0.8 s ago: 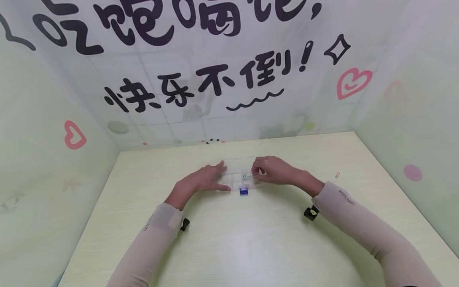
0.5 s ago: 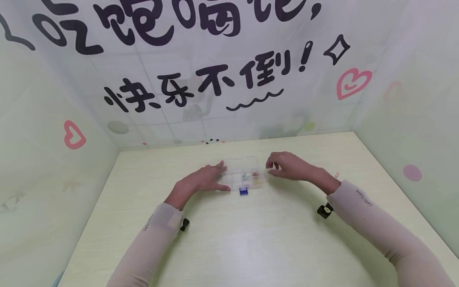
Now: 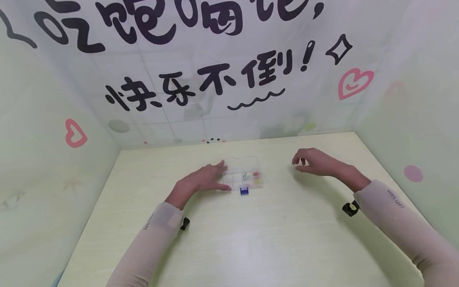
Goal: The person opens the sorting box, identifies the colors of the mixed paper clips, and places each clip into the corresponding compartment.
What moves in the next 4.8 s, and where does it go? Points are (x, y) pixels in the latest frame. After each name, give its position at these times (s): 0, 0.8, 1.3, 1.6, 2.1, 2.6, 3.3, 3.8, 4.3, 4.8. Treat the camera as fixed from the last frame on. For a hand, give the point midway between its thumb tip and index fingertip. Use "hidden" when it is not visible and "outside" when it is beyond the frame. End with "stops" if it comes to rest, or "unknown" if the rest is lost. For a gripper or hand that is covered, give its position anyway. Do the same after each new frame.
pink paper clip: (338, 175) (338, 175) (338, 175) (337, 175) (336, 175) (330, 173) (308, 170) (289, 170) (271, 172) (254, 175)
right hand: (288, 167) (320, 170) (327, 174) (329, 175) (330, 177) (324, 175) (304, 172) (285, 172) (266, 173) (250, 177)

